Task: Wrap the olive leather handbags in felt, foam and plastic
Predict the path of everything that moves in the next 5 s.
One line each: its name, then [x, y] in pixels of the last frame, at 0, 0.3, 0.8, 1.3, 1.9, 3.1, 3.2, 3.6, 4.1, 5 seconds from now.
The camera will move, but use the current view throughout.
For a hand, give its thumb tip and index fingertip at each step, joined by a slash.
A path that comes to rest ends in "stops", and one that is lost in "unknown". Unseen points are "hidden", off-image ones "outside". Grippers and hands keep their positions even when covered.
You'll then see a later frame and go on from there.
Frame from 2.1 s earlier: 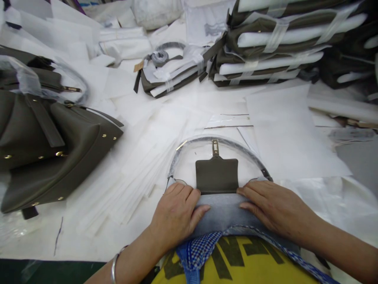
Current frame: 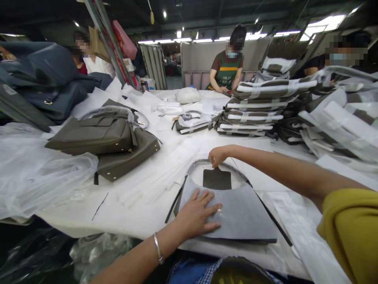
translucent white felt cover sheet: [227, 213] [227, 213] [227, 213] [227, 213] [227, 213] [218, 212] [216, 211] stops
left hand: [220, 228]/[222, 205] [219, 228]/[221, 205] [219, 228]/[221, 205] [218, 226]/[221, 205] [218, 225]/[221, 206] [216, 229]/[217, 217] [216, 229]/[217, 217] [215, 228]/[215, 217] [215, 229]/[214, 217] [215, 231]/[220, 216]
right hand: [213, 168]/[214, 165] [208, 165]/[210, 164] [213, 156]/[215, 157] [244, 167]/[238, 170] unknown

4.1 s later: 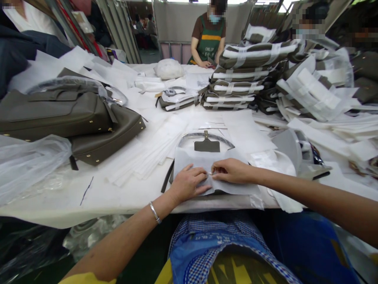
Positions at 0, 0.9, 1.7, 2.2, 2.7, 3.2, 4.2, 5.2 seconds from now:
left hand: [210, 187]/[208, 179] [210, 188]/[213, 177] [208, 186]/[213, 181] [207, 187]/[212, 182] [207, 187]/[212, 181] [205, 193]/[212, 179] [206, 191]/[212, 178] [202, 161]/[200, 154]
right hand: [214, 178]/[212, 174] [224, 185]/[213, 174] [220, 181]/[209, 175] [222, 183]/[211, 176] [226, 189]/[210, 172] [229, 192]/[214, 172] [220, 179]/[213, 172] [222, 165]/[218, 153]

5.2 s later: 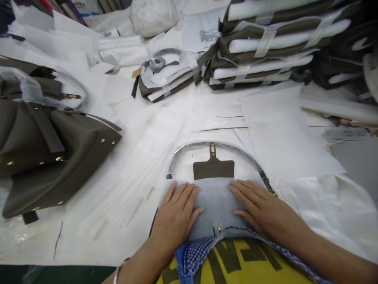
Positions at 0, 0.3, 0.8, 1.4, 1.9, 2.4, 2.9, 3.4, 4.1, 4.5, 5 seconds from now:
olive leather handbag with clasp flap: [216, 209] [216, 209] [216, 209] [216, 209] [220, 216] [217, 227] [217, 231] [218, 224] [218, 218] [218, 224] [215, 216]
translucent white felt cover sheet: [215, 209] [217, 218] [216, 210] [222, 216] [221, 203] [221, 203] [221, 203] [221, 203] [221, 203] [213, 205] [208, 204]
left hand: [202, 208]/[199, 189] [204, 215]/[197, 201] [207, 205]/[195, 198] [219, 262]/[218, 220] [219, 262]/[219, 225] [216, 264]/[216, 229] [215, 278]/[227, 267] [209, 264]/[228, 262] [210, 262]/[228, 259] [209, 262]/[229, 261] [208, 258]/[227, 255]
right hand: [236, 209]/[230, 186] [238, 212]/[238, 199] [227, 200]/[235, 195] [226, 198]/[229, 187] [214, 164]/[212, 151] [233, 243]/[211, 245] [235, 241]/[214, 242] [231, 241]/[214, 236] [217, 234]/[218, 231] [252, 235]/[243, 223] outside

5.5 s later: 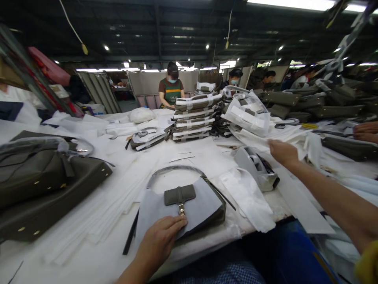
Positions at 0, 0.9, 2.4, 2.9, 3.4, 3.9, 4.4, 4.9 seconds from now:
flat white foam pad: [254, 142] [178, 209] [185, 207] [185, 207] [185, 207] [185, 207] [183, 206] [184, 203]
white foam rod: hidden hidden hidden outside outside outside [197, 247] [199, 227]
right hand: [269, 143]/[267, 142] [190, 220]/[176, 213] [297, 199]/[285, 191] outside outside [351, 196]/[340, 182] [223, 240]/[209, 234] [196, 241]/[182, 235]

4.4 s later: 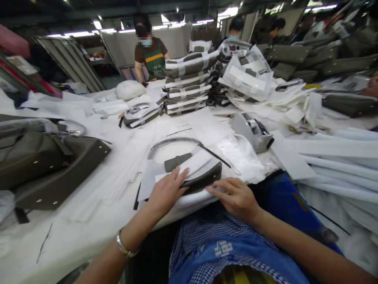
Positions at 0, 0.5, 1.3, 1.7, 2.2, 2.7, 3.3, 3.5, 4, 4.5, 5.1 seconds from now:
olive leather handbag with clasp flap: [182, 177] [182, 174] [185, 170] [181, 173] [181, 171] [181, 171] [180, 174] [179, 173] [179, 173] [177, 168] [171, 170]
translucent white felt cover sheet: [178, 178] [177, 175] [186, 172] [180, 176] [179, 176] [178, 176] [178, 178] [177, 178] [176, 177] [173, 171] [162, 175]
flat white foam pad: [183, 171] [184, 169] [187, 168] [185, 171] [186, 172] [184, 173] [185, 174] [186, 173] [184, 172] [177, 171] [168, 169]
white foam rod: [196, 198] [197, 183] [199, 183] hidden hidden hidden hidden hidden hidden hidden [197, 167]
left hand: [184, 187]/[187, 170] [181, 191]/[186, 169] [189, 190]/[187, 171] [185, 187]/[190, 172] [196, 183]/[198, 168] [195, 183]/[198, 168] [194, 183]/[199, 170] [195, 183]/[199, 169] [193, 183]/[200, 169] [188, 177]/[193, 167] [174, 183]/[180, 166]
right hand: [219, 192]/[207, 189] [196, 195]/[183, 192] [218, 177]/[212, 171] [209, 175]/[196, 170] [205, 172]/[199, 155] [202, 170]/[197, 161] [214, 176]/[205, 169] [225, 173]/[222, 169] [226, 180]/[219, 181] [208, 184]/[203, 177] [223, 148]/[216, 141]

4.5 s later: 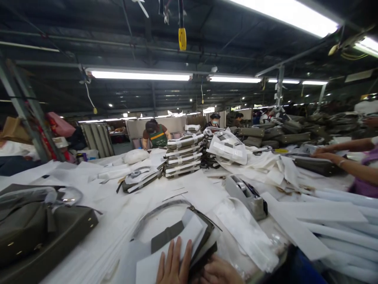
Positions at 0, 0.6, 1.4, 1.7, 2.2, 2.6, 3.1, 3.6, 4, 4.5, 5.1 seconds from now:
olive leather handbag with clasp flap: [171, 246] [164, 246] [166, 247] [164, 240] [166, 241] [171, 250] [174, 253] [173, 265] [173, 262] [168, 253] [166, 248]
translucent white felt cover sheet: [167, 252] [153, 256] [149, 254] [149, 251] [149, 253] [165, 259] [170, 261] [170, 274] [169, 271] [165, 260] [162, 256]
flat white foam pad: [171, 251] [161, 246] [159, 244] [151, 248] [156, 246] [171, 249] [177, 256] [178, 263] [177, 262] [172, 253] [169, 251]
white foam rod: hidden [192, 243] [186, 242] [182, 236] [185, 241] [197, 251] hidden hidden hidden hidden hidden
thin white wrapping strip: hidden hidden [221, 233] [214, 257] outside outside outside outside outside [209, 276] [193, 237]
left hand: [184, 262]/[189, 242] [166, 271]/[175, 241] [165, 265]/[166, 237] [164, 266]/[160, 236] [167, 269]/[165, 238] [169, 278]/[180, 242] [189, 275]/[196, 252] [190, 283]/[197, 258] [190, 280]/[196, 256] [180, 270]/[189, 246] [181, 266]/[186, 241]
right hand: [207, 269]/[201, 257] [219, 213]/[212, 205] [216, 239]/[210, 233] [213, 274]/[207, 276] [192, 267]/[189, 237] unknown

